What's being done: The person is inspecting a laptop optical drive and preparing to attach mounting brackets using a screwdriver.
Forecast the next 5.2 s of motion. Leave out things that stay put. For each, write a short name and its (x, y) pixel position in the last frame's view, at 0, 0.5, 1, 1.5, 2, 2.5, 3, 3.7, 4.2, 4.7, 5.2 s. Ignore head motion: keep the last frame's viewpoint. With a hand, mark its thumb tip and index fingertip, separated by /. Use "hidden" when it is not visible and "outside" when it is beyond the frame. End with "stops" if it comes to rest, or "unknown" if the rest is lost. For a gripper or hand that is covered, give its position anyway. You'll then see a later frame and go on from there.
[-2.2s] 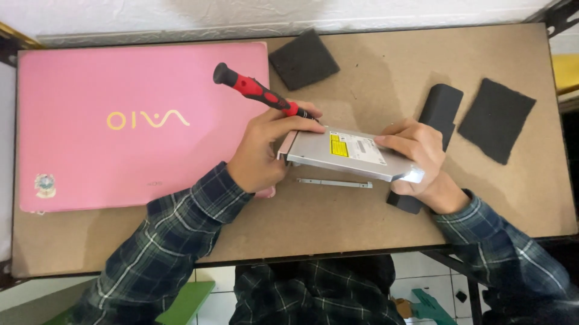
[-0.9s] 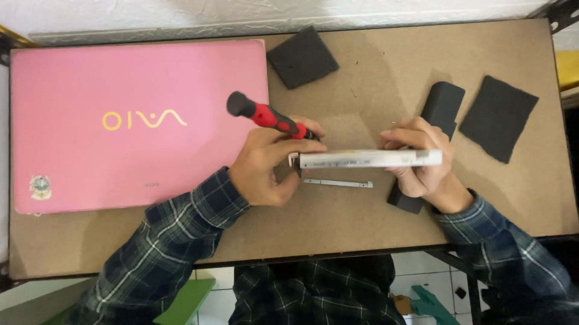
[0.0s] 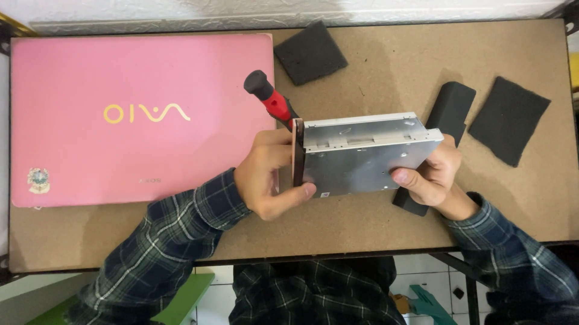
silver laptop optical drive: (362, 157) (362, 152) (380, 163) (364, 170) (413, 160) (422, 186) (392, 190) (380, 180) (402, 172) (397, 179) (400, 179)
red and black screwdriver: (277, 106) (285, 86) (293, 97) (309, 126) (319, 128) (311, 88) (327, 145) (324, 146) (333, 136) (346, 150) (333, 143)
left hand: (313, 184)/(308, 183) (316, 170)/(310, 170) (328, 180)/(329, 178) (323, 176)/(340, 143) (300, 145)/(305, 128) (308, 116)/(341, 117) (342, 163)/(356, 165) (339, 164)/(346, 162) (349, 168)/(360, 161) (354, 180)/(376, 163) (341, 165)/(364, 158)
right hand: (398, 170)/(394, 161) (432, 172)/(416, 173) (434, 187)/(429, 182) (410, 207)/(404, 185) (457, 214)/(452, 176) (454, 216)/(461, 193) (406, 233)/(420, 212) (411, 221)/(400, 205) (434, 167)/(415, 175) (408, 175)/(401, 188) (409, 187)/(417, 192)

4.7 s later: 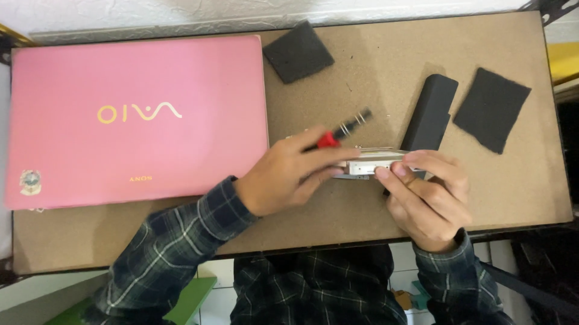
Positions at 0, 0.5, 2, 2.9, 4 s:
silver laptop optical drive: (378, 164) (382, 165) (374, 149) (374, 166) (377, 209)
red and black screwdriver: (329, 140) (318, 135) (292, 112) (300, 117) (313, 138)
left hand: (338, 168)/(358, 150) (327, 155)/(347, 147) (314, 137)/(324, 135) (312, 148)/(328, 141) (316, 178)/(326, 175)
right hand: (388, 161)/(381, 172) (391, 172)/(397, 176) (393, 169)/(433, 130) (403, 178)/(427, 147) (421, 216)/(417, 206)

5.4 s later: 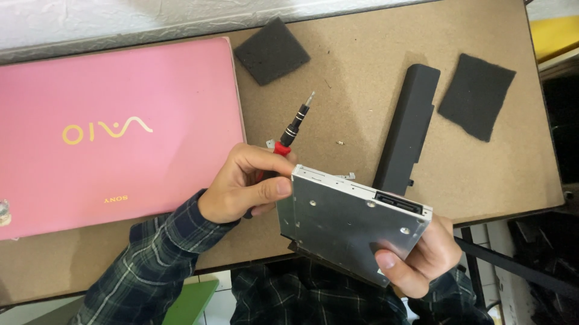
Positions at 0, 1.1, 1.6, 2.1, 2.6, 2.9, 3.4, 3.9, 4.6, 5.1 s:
silver laptop optical drive: (351, 226) (346, 205) (349, 184) (354, 185) (339, 154) (343, 148) (333, 145) (357, 164) (341, 159) (342, 160)
red and black screwdriver: (284, 146) (279, 142) (293, 147) (293, 148) (252, 207) (257, 211) (265, 147) (257, 124) (258, 121) (257, 120)
left hand: (289, 185)/(307, 187) (292, 180)/(302, 176) (299, 190)/(317, 187) (300, 191)/(303, 203) (288, 154)/(298, 180) (293, 158)/(308, 175) (293, 167)/(308, 175) (297, 169)/(294, 147) (285, 146)/(281, 166) (285, 144)/(281, 167)
right hand: (385, 251)/(396, 244) (383, 192)/(367, 153) (387, 170)/(374, 137) (398, 179)/(382, 139) (369, 235)/(371, 193) (366, 196)/(349, 201) (331, 209)/(336, 205) (419, 175)/(424, 152) (393, 169)/(405, 128) (393, 170)/(399, 128)

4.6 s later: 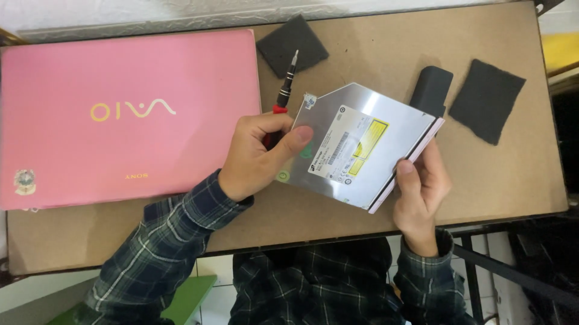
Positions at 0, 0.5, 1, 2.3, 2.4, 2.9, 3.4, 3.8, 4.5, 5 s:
silver laptop optical drive: (357, 147) (359, 148) (358, 147) (459, 110) (466, 112) (446, 128) (445, 131) (427, 133) (430, 129) (356, 200)
red and black screwdriver: (281, 106) (280, 105) (279, 105) (339, 105) (342, 109) (330, 108) stops
left hand: (307, 131)/(300, 151) (306, 129)/(300, 152) (301, 122)/(300, 146) (312, 110)/(333, 99) (322, 110)/(337, 99) (350, 137)/(345, 139) (343, 142)/(348, 136) (332, 130)/(346, 130) (391, 160)/(376, 114) (319, 203)/(332, 197)
right hand: (407, 160)/(420, 122) (407, 161)/(415, 121) (407, 164)/(421, 115) (483, 127)/(496, 110) (485, 127)/(501, 111) (467, 134)/(489, 122) (464, 136)/(490, 127) (437, 154)/(468, 127) (437, 152)/(479, 125) (371, 208)/(369, 194)

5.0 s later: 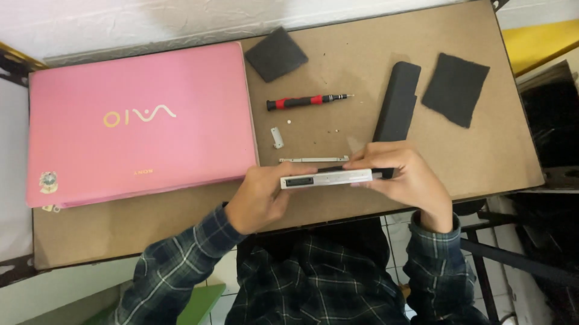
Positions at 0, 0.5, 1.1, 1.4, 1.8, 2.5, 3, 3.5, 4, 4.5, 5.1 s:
silver laptop optical drive: (333, 177) (333, 174) (349, 172) (326, 176) (327, 174) (368, 169) (409, 160) (384, 142) (368, 130) (384, 193) (333, 159)
left hand: (300, 181)/(311, 174) (307, 186)/(314, 175) (313, 187)/(313, 169) (294, 175)/(298, 168) (295, 173)/(300, 167) (330, 193)/(324, 171) (342, 196)/(340, 175) (352, 217)/(344, 187) (321, 175)/(311, 153) (332, 189)/(337, 188) (287, 173)/(289, 149)
right hand: (348, 184)/(344, 172) (347, 181)/(344, 171) (354, 185)/(351, 173) (345, 179)/(342, 172) (352, 177)/(343, 169) (375, 167)/(377, 158) (403, 165)/(389, 146) (400, 169)/(395, 140) (389, 166)/(398, 128) (398, 175)/(376, 157) (353, 167)/(354, 137)

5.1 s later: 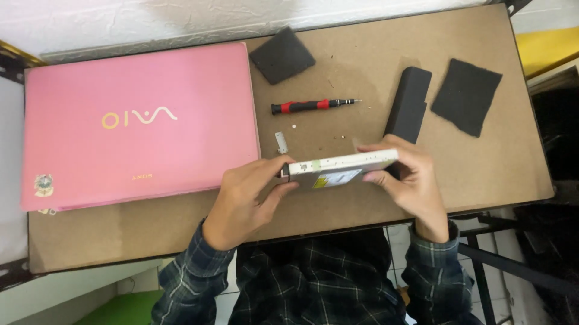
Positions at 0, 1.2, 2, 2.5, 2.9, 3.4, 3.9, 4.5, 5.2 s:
silver laptop optical drive: (340, 170) (346, 190) (339, 181) (355, 198) (360, 205) (342, 194) (329, 169) stops
left hand: (292, 185)/(296, 161) (292, 190)/(307, 186) (293, 186)/(298, 175) (295, 181)/(303, 159) (291, 231)/(312, 173) (334, 236)/(353, 150) (329, 208)/(326, 121) (326, 214)/(318, 122) (328, 211)/(319, 119)
right hand: (360, 177)/(362, 147) (369, 184)/(368, 186) (356, 183)/(361, 181) (396, 209)/(390, 184) (401, 220)/(395, 189) (369, 191)/(361, 189) (343, 190)/(353, 111) (335, 206)/(349, 117) (337, 206)/(340, 120)

